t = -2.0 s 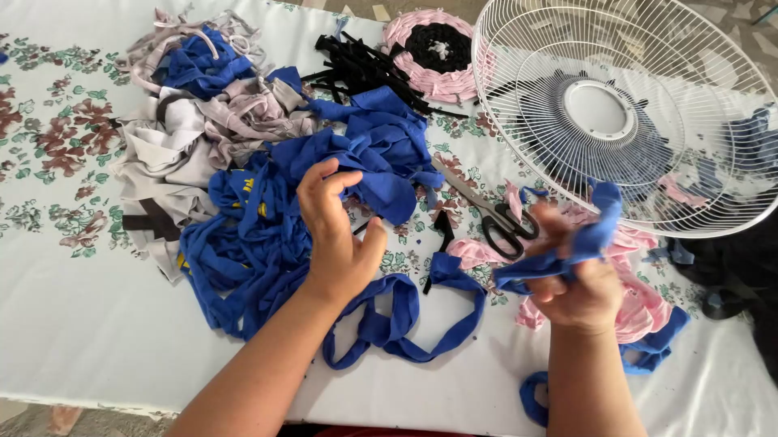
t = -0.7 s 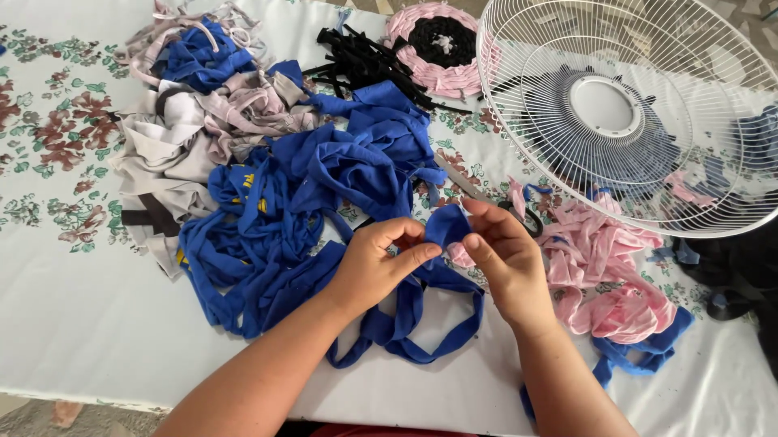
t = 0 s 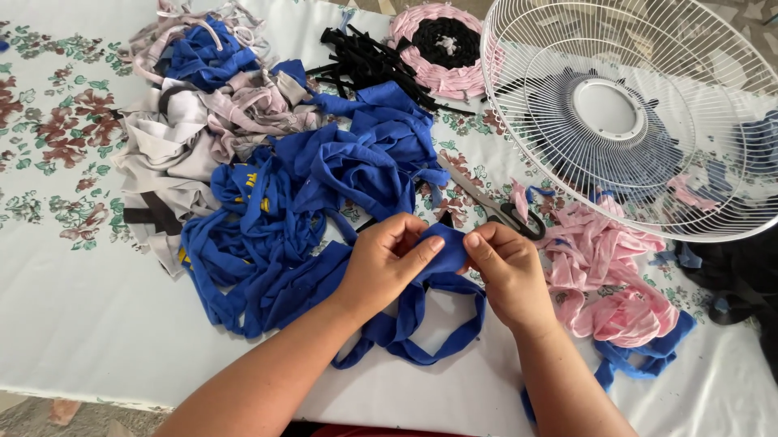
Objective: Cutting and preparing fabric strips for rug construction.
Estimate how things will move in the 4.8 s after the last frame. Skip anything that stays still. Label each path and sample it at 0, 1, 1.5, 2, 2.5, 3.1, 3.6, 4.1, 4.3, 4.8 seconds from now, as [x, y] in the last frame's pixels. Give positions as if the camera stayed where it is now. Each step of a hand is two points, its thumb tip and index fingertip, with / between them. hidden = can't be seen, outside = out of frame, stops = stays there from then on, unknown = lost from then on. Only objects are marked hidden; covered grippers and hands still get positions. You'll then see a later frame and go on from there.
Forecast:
wide blue fabric strip: [445, 246] [443, 235] [435, 247] [442, 246] [434, 238] [413, 243] [409, 237] stops
left hand: [441, 246]/[435, 243] [434, 243]/[435, 233] [459, 261]/[448, 203] [447, 249]/[444, 247] [438, 240]/[436, 238] [423, 227]/[418, 222] [412, 220]/[407, 214] [415, 221]/[410, 214] [414, 224]/[409, 217] [410, 225]/[408, 219]
right hand: [468, 233]/[460, 246] [468, 240]/[467, 230] [445, 253]/[457, 249] [453, 245]/[460, 247] [467, 233]/[450, 246] [519, 216]/[519, 205] [539, 217]/[535, 195] [493, 223]/[502, 210] [515, 211]/[518, 202] [495, 231]/[513, 222]

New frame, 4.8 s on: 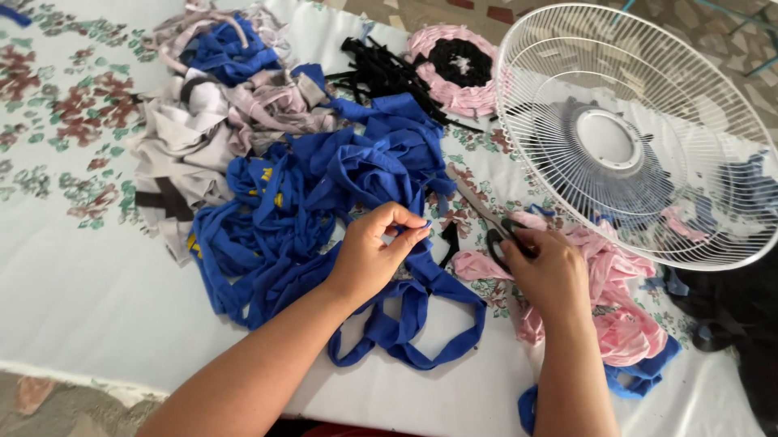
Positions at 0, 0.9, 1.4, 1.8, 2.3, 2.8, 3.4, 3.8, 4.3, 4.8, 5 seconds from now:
black-handled scissors: [498, 226] [459, 243] [454, 247] [450, 246] [449, 246] [449, 247] [451, 245] [447, 243] [447, 243] [495, 217] [494, 220]
wide blue fabric strip: [421, 248] [418, 242] [421, 245] [420, 247] [421, 250] [420, 250] [422, 250] [421, 248] [423, 248] [423, 240] [415, 228]
left hand: [424, 234]/[422, 227] [412, 216]/[403, 209] [419, 225]/[407, 219] [421, 226]/[412, 221] [422, 229]/[414, 228] [421, 228]/[413, 230] [420, 226]/[408, 225] [421, 227]/[413, 223] [422, 230]/[415, 224] [423, 218]/[414, 211] [399, 201]/[390, 194]
right hand: [500, 247]/[517, 239] [439, 308]/[470, 249] [438, 302]/[467, 262] [439, 299]/[467, 267] [438, 298]/[465, 263] [438, 301]/[468, 264] [435, 298]/[470, 257] [434, 296]/[467, 259] [432, 294]/[466, 262] [496, 253]/[517, 232] [501, 243]/[520, 224]

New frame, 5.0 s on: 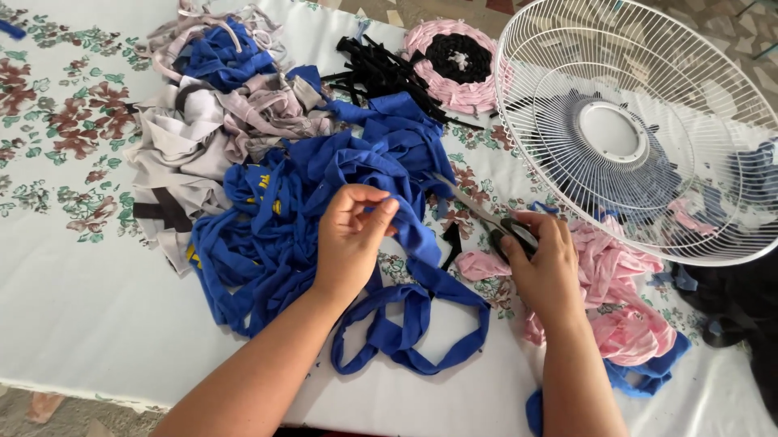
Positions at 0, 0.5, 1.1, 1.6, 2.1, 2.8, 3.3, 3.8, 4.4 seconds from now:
wide blue fabric strip: [413, 231] [420, 236] [441, 249] [443, 256] [440, 249] [444, 258] [446, 262] [440, 258] [446, 272]
long narrow blue fabric strip: [408, 331] [407, 334] [415, 336] [415, 334] [415, 334] [416, 337] [416, 339] [416, 337] [434, 318]
left hand: [395, 204]/[387, 198] [410, 217]/[400, 213] [450, 256]/[440, 238] [445, 258]/[448, 244] [440, 246]/[444, 243] [448, 269]/[449, 259] [450, 261]/[449, 254] [443, 256]/[451, 250] [444, 259]/[445, 263]
right hand: [502, 243]/[520, 223] [439, 268]/[447, 265] [452, 255]/[458, 259] [466, 246]/[460, 261] [477, 252]/[488, 231] [453, 260]/[463, 227] [463, 247]/[470, 256] [459, 261]/[458, 252] [572, 227]/[570, 234]

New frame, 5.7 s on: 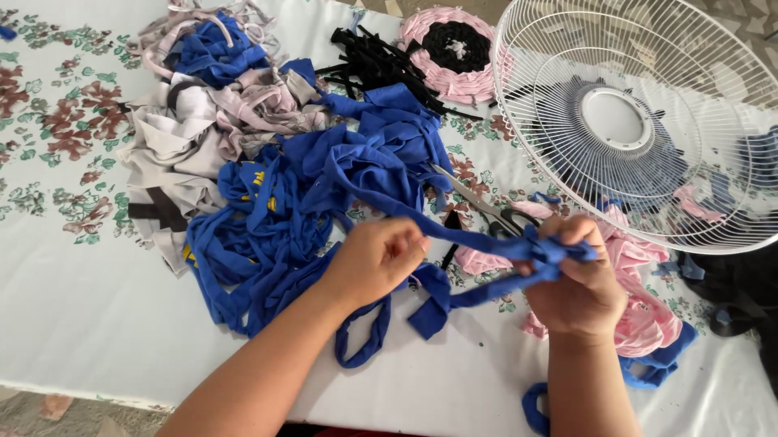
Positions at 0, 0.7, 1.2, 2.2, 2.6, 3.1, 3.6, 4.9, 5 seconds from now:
wide blue fabric strip: [456, 237] [417, 200] [423, 234] [484, 253] [505, 236] [512, 229] [500, 239] [428, 232] [435, 238]
long narrow blue fabric strip: [432, 294] [458, 282] [428, 289] [423, 298] [419, 299] [445, 284] [470, 296] [432, 312] [428, 310]
left hand: [426, 246]/[423, 253] [192, 137]/[186, 107] [461, 268]/[454, 200] [462, 295]/[465, 264] [450, 282]/[452, 271] [428, 225]/[443, 215] [475, 292]/[468, 275] [450, 241]/[444, 218] [438, 250]/[440, 238]
right hand: [562, 267]/[570, 243] [658, 244]/[673, 234] [480, 266]/[466, 246] [545, 226]/[541, 211] [611, 220]/[592, 205] [571, 221]/[582, 201] [551, 229]/[560, 185] [452, 262]/[456, 281] [449, 287]/[457, 299]

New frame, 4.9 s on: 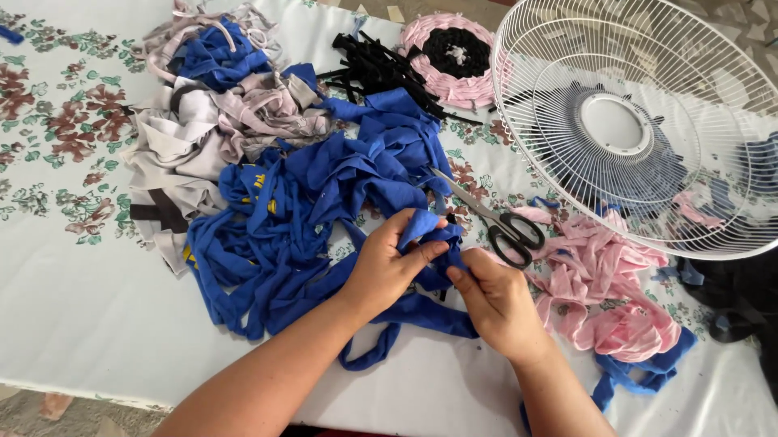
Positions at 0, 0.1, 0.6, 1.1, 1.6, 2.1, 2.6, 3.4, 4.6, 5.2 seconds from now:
wide blue fabric strip: [428, 235] [435, 242] [399, 217] [420, 229] [430, 239] [436, 242] [438, 257] [424, 232] [437, 262] [440, 266]
long narrow blue fabric strip: [432, 316] [427, 314] [448, 322] [456, 324] [453, 324] [454, 327] [453, 328] [444, 328] [459, 332] [459, 333]
left hand: [450, 245]/[444, 222] [438, 254]/[440, 241] [400, 206]/[402, 208] [415, 222]/[431, 202] [435, 229]/[433, 279] [456, 257]/[449, 235] [465, 265]/[458, 239] [428, 240]/[423, 232] [458, 271]/[451, 271] [463, 271]/[460, 264]
right hand: [451, 266]/[456, 285] [449, 290]/[456, 303] [485, 245]/[479, 243] [500, 250]/[477, 239] [469, 247]/[477, 242] [484, 244]/[493, 245] [470, 248]/[472, 250] [446, 291]/[439, 278] [491, 240]/[487, 246] [476, 258]/[486, 238]

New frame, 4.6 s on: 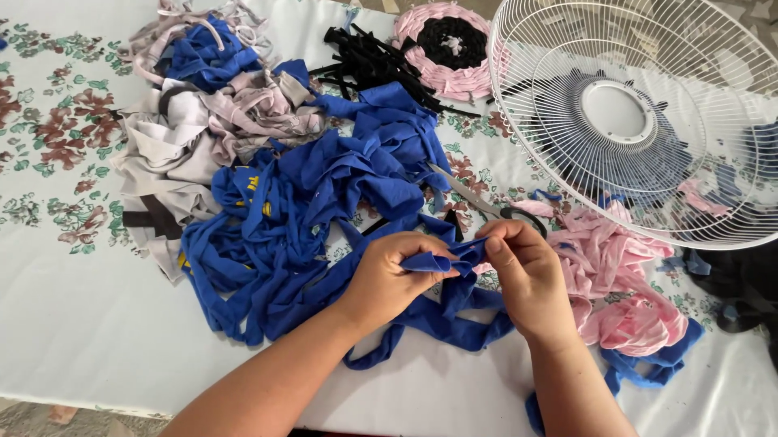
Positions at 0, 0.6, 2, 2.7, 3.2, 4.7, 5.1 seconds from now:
left hand: [457, 268]/[450, 268] [462, 268]/[459, 261] [450, 258]/[456, 253] [460, 266]/[456, 259] [442, 259]/[448, 244] [456, 261]/[462, 228] [458, 262]/[452, 255]
right hand: [490, 235]/[486, 241] [475, 254]/[486, 233] [460, 257]/[464, 245] [465, 262]/[477, 216] [449, 268]/[458, 228] [487, 249]/[483, 242] [481, 247]/[480, 245]

